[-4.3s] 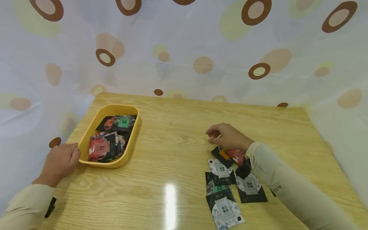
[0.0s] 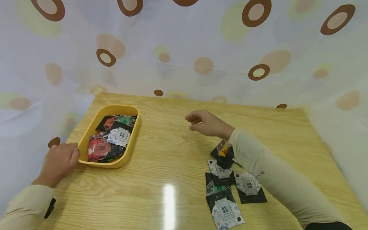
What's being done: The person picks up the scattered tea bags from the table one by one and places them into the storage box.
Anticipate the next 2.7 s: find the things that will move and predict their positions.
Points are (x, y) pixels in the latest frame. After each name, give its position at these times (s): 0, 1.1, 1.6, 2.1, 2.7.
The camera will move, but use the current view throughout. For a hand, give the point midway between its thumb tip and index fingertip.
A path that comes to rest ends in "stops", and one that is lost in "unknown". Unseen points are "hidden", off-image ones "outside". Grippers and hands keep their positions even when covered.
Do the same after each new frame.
red and black tea bag: (240, 152) (252, 154) (252, 155) (222, 142) (161, 133)
right hand: (191, 122) (251, 151) (250, 151) (225, 134) (173, 127)

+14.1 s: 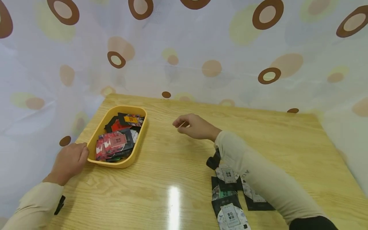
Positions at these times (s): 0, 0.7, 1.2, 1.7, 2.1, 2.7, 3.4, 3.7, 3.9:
white and black tea bag: (228, 177) (228, 176) (224, 172) (228, 167) (225, 161) (217, 148) (186, 139) (172, 136) (160, 133)
right hand: (180, 127) (235, 166) (230, 168) (231, 161) (235, 154) (224, 141) (193, 131) (180, 128) (169, 125)

